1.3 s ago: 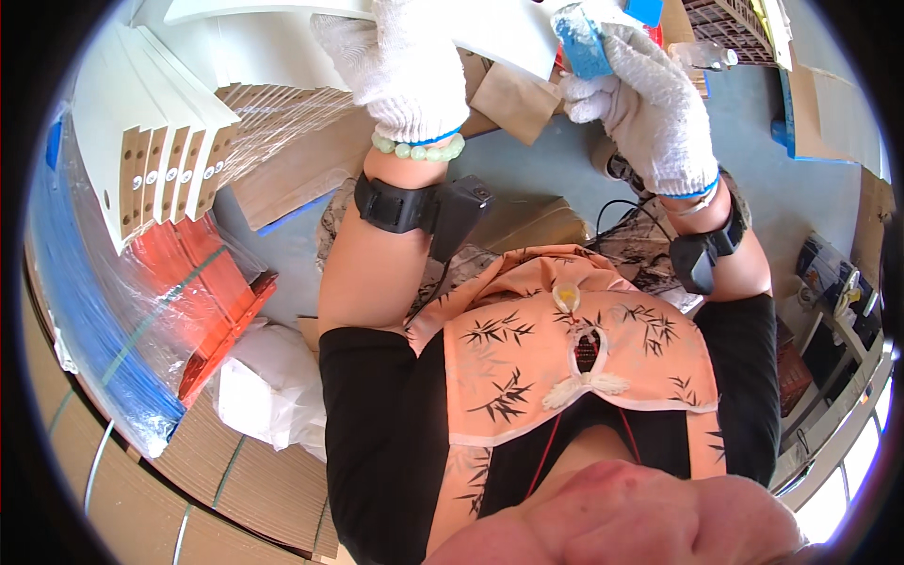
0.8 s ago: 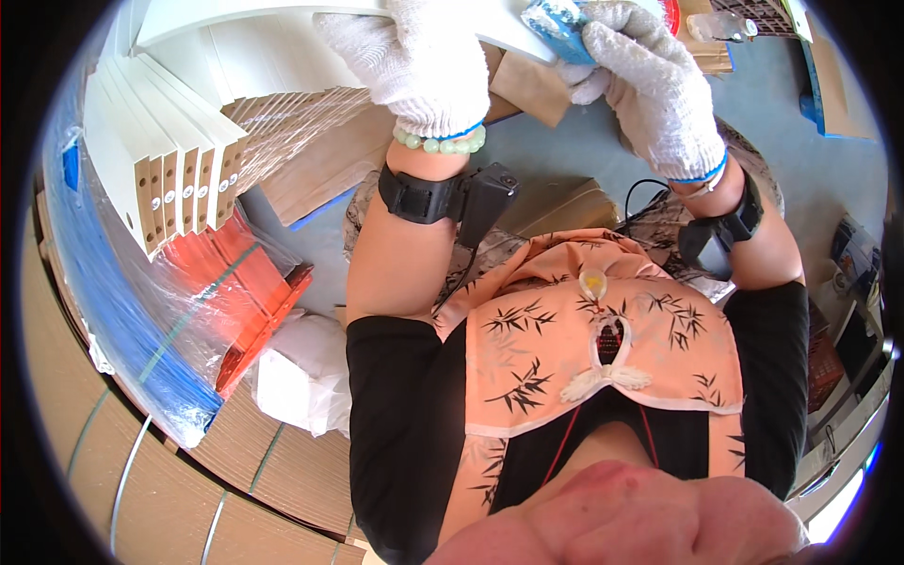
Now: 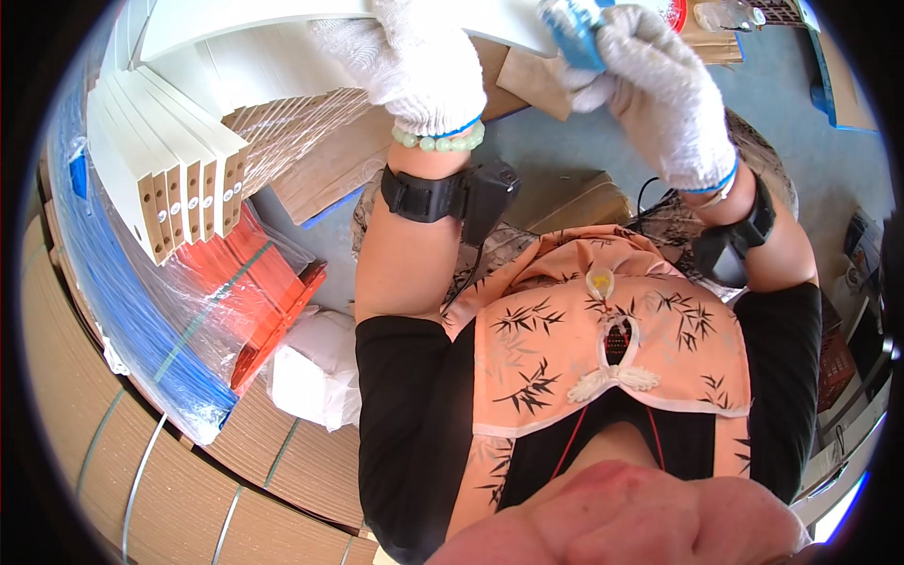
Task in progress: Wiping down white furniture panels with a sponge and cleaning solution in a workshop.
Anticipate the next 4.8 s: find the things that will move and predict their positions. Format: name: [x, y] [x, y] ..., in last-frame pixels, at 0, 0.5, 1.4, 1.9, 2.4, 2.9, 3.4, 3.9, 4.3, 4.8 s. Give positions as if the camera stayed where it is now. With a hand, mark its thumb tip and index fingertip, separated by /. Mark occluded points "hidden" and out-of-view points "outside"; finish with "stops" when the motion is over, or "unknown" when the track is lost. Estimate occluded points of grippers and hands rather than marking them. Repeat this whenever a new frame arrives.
white rectangular furniture panel: [353, 8] outside outside outside [563, 34] [569, 40] [578, 48] stops
blue sponge with white residue: [573, 32] outside [636, 23] hidden hidden hidden hidden hidden hidden outside
left hand: outside [512, 22]/outside [589, 91]/[576, 2] [481, 31]/outside [557, 97]/[618, 47] [570, 100]/[622, 60] [575, 122]/[628, 65] [573, 105]/[622, 62] unknown
right hand: [617, 37]/[585, 30] outside [691, 18]/outside unknown

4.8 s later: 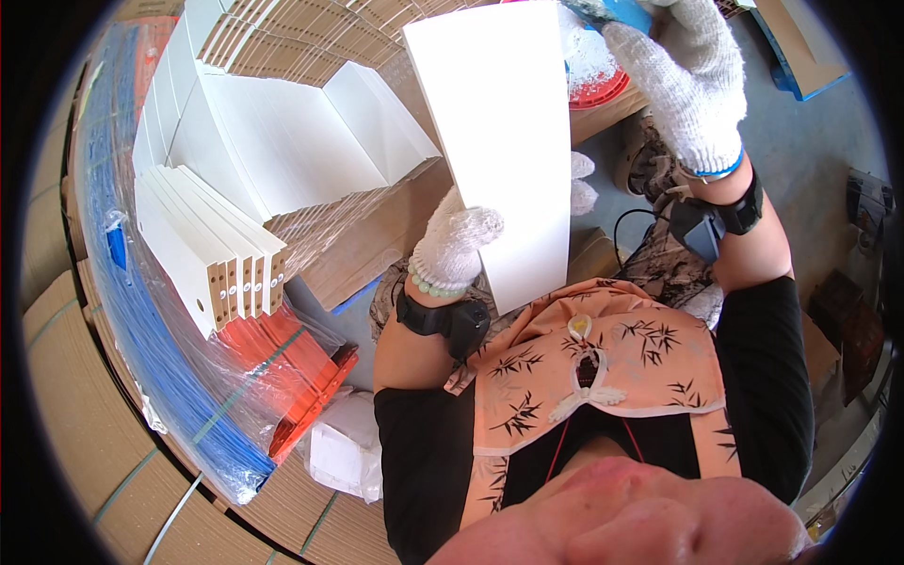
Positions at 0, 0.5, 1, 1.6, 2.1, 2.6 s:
white rectangular furniture panel: [506, 145] [506, 145] [507, 147] [510, 149] [446, 157] [440, 153]
blue sponge with white residue: [616, 13] [620, 13] [622, 16] [606, 18] [569, 59] [540, 95]
right hand: [620, 35]/outside [624, 30]/outside [620, 33]/outside [597, 21]/outside [561, 68]/[561, 31] [559, 112]/[543, 68]

